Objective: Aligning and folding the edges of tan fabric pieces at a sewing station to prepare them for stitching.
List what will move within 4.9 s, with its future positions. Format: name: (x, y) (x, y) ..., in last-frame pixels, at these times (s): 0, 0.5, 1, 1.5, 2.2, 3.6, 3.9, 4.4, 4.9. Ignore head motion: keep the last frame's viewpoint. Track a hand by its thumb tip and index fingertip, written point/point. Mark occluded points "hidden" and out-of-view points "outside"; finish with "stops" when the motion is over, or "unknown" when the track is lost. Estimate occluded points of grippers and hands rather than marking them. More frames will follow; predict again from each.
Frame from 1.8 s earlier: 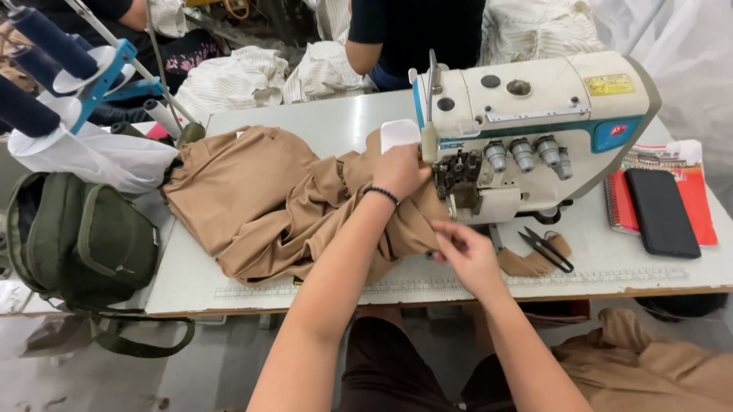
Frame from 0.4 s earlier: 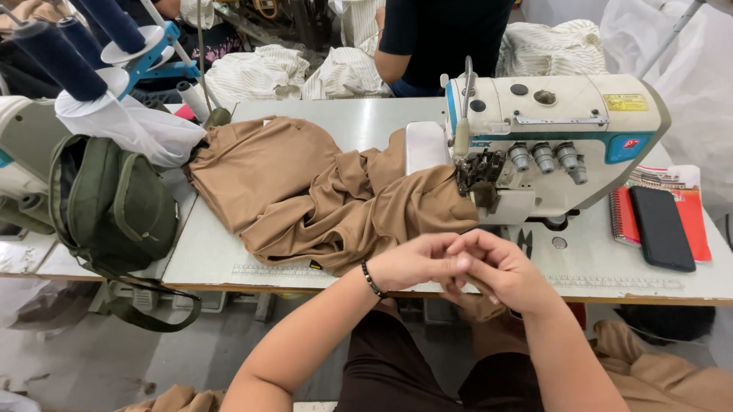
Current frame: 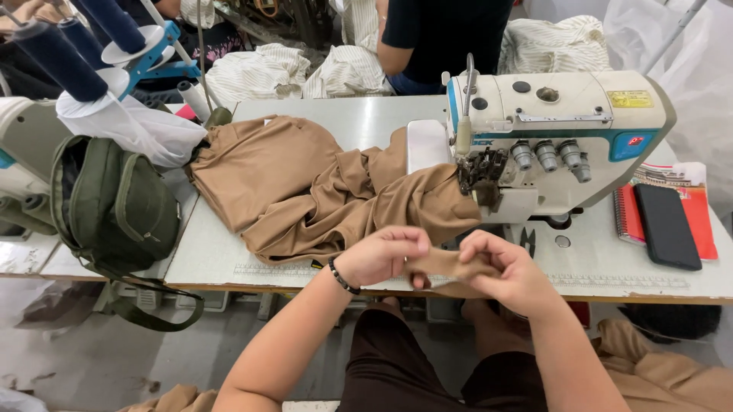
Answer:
tan shirt: (361, 209) (361, 209) (361, 209) (361, 209) (361, 209) (347, 202) (351, 206) stops
tan ribbed collar band: (451, 270) (424, 283) (436, 267) (426, 270) (436, 299) (452, 228) (454, 235) (452, 239) (452, 242)
left hand: (432, 249)/(434, 251) (439, 256)/(441, 257) (415, 253)/(428, 255) (413, 255)/(428, 257) (437, 273)/(442, 279) (454, 240)/(454, 231) (459, 246)/(453, 247) (450, 250)/(445, 259) (448, 254)/(448, 258)
right hand: (467, 277)/(462, 262) (447, 254)/(440, 232) (460, 261)/(456, 239) (431, 254)/(433, 237) (445, 259)/(445, 261) (460, 239)/(479, 242) (461, 253)/(486, 260) (462, 262)/(477, 278) (463, 270)/(478, 286)

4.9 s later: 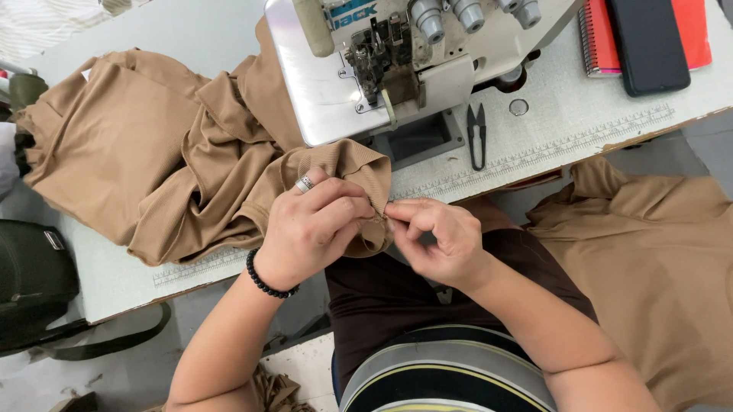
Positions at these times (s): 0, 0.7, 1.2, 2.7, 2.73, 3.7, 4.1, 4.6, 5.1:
tan shirt: (235, 172) (233, 165) (228, 153) (213, 173) (213, 171) (237, 157) (233, 152) (230, 163) (221, 170)
tan ribbed collar band: (366, 185) (385, 212) (381, 227) (369, 254) (371, 254) (374, 134) (361, 126) (351, 122) (342, 105)
left hand: (365, 207)/(365, 213) (377, 219)/(363, 215) (366, 230)/(347, 221) (371, 236)/(364, 231) (369, 232)/(361, 228) (352, 89)/(345, 94) (342, 63)/(323, 81) (343, 52)/(329, 58) (329, 109)/(309, 139)
right hand: (388, 222)/(412, 239) (390, 224)/(406, 231) (402, 213)/(396, 228) (392, 240)/(384, 253) (393, 238)/(385, 251) (386, 123)/(407, 109) (382, 97)/(409, 105) (382, 94)/(401, 109) (336, 145)/(359, 114)

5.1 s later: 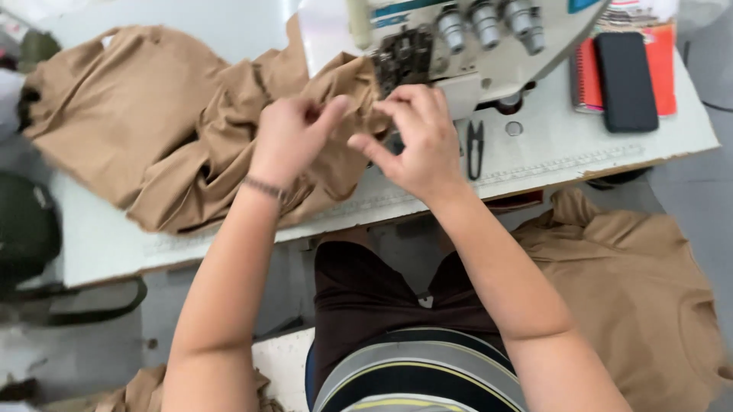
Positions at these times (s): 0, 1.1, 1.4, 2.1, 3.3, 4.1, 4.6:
tan shirt: (235, 149) (257, 147) (251, 144) (234, 150) (279, 189) (278, 202) (285, 211)
tan ribbed collar band: (361, 103) (373, 124) (366, 128) (349, 103) (402, 123) (356, 126) (390, 121)
left hand: (347, 105)/(323, 132) (366, 115)/(351, 97) (351, 110)/(339, 97) (313, 100)/(311, 71) (336, 144)/(329, 139) (327, 142)/(328, 149) (380, 164)/(368, 163)
right hand: (353, 137)/(377, 112) (380, 169)/(387, 171) (367, 160)/(381, 164) (349, 130)/(380, 85) (408, 163)/(422, 170) (365, 171)/(362, 134) (379, 192)/(392, 175)

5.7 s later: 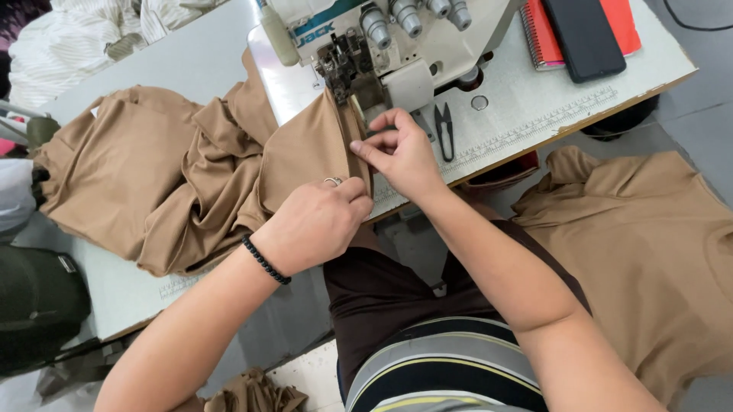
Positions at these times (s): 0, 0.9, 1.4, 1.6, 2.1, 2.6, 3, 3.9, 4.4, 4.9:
tan shirt: (235, 177) (238, 165) (238, 175) (236, 177) (234, 178) (226, 123) (252, 204) (251, 201) (269, 186) (217, 183)
tan ribbed collar band: (355, 143) (358, 139) (353, 134) (355, 135) (341, 118) (338, 126) (352, 129) (350, 143) (351, 136) (323, 123)
left hand: (362, 211)/(352, 214) (356, 216)/(340, 216) (366, 212)/(364, 207) (367, 207)/(365, 203) (351, 166)/(353, 156) (315, 179)/(305, 179) (312, 150)/(307, 139) (336, 166)/(332, 152) (302, 129)/(302, 118) (349, 204)/(340, 204)
right hand: (359, 144)/(375, 129) (364, 147)/(367, 152) (360, 155)/(364, 155) (364, 153)/(369, 158) (369, 163)/(359, 137) (347, 169)/(346, 142) (354, 160)/(353, 153) (364, 179)/(390, 180) (374, 184)/(391, 189) (358, 147)/(377, 153)

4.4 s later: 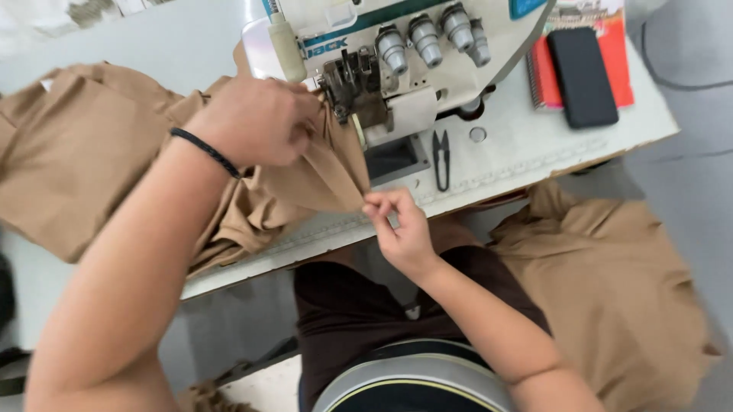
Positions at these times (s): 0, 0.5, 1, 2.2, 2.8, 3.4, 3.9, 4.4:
tan shirt: (252, 200) (193, 194) (232, 232) (250, 231) (209, 164) (185, 177) (227, 188) (222, 187)
tan ribbed collar band: (349, 154) (323, 141) (344, 164) (354, 162) (353, 164) (335, 142) (350, 148) (343, 133)
left hand: (296, 141)/(297, 129) (343, 235)/(333, 233) (309, 180)/(312, 195) (325, 174)/(302, 189) (323, 187)/(310, 182) (303, 129)/(299, 125) (363, 214)/(360, 214) (357, 182)/(360, 183)
right hand: (367, 207)/(385, 216) (356, 169)/(376, 178) (359, 206)/(365, 188) (363, 209)/(374, 212) (361, 218)/(388, 227) (361, 148)/(370, 161) (355, 156)/(376, 144) (351, 155)/(373, 141)

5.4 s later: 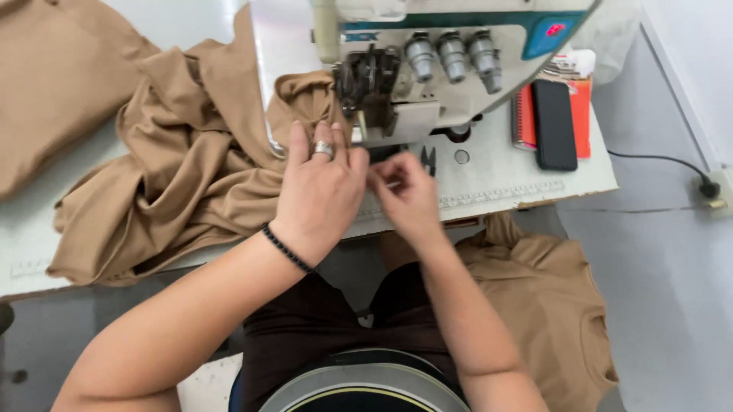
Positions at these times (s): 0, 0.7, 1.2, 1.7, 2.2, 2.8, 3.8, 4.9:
tan shirt: (200, 166) (177, 163) (178, 171) (158, 177) (170, 167) (190, 173) (206, 184) (200, 182)
tan ribbed collar band: (309, 86) (281, 75) (283, 99) (280, 131) (309, 185) (311, 206) (316, 221) (310, 236)
black thread snips: (428, 161) (445, 175) (383, 137) (418, 181) (463, 178) (463, 178) (463, 178) (471, 166)
left hand: (353, 164)/(349, 151) (316, 117)/(316, 109) (312, 147)/(303, 145) (287, 157)/(290, 161) (285, 186)/(280, 182) (290, 207)/(303, 194) (309, 227)/(314, 222) (280, 223)/(290, 223)
right hand: (368, 174)/(384, 172) (439, 176)/(464, 158) (388, 147)/(381, 125) (405, 174)/(419, 163) (320, 208)/(342, 199) (337, 212)/(335, 209) (333, 215)/(324, 217) (483, 175)/(473, 155)

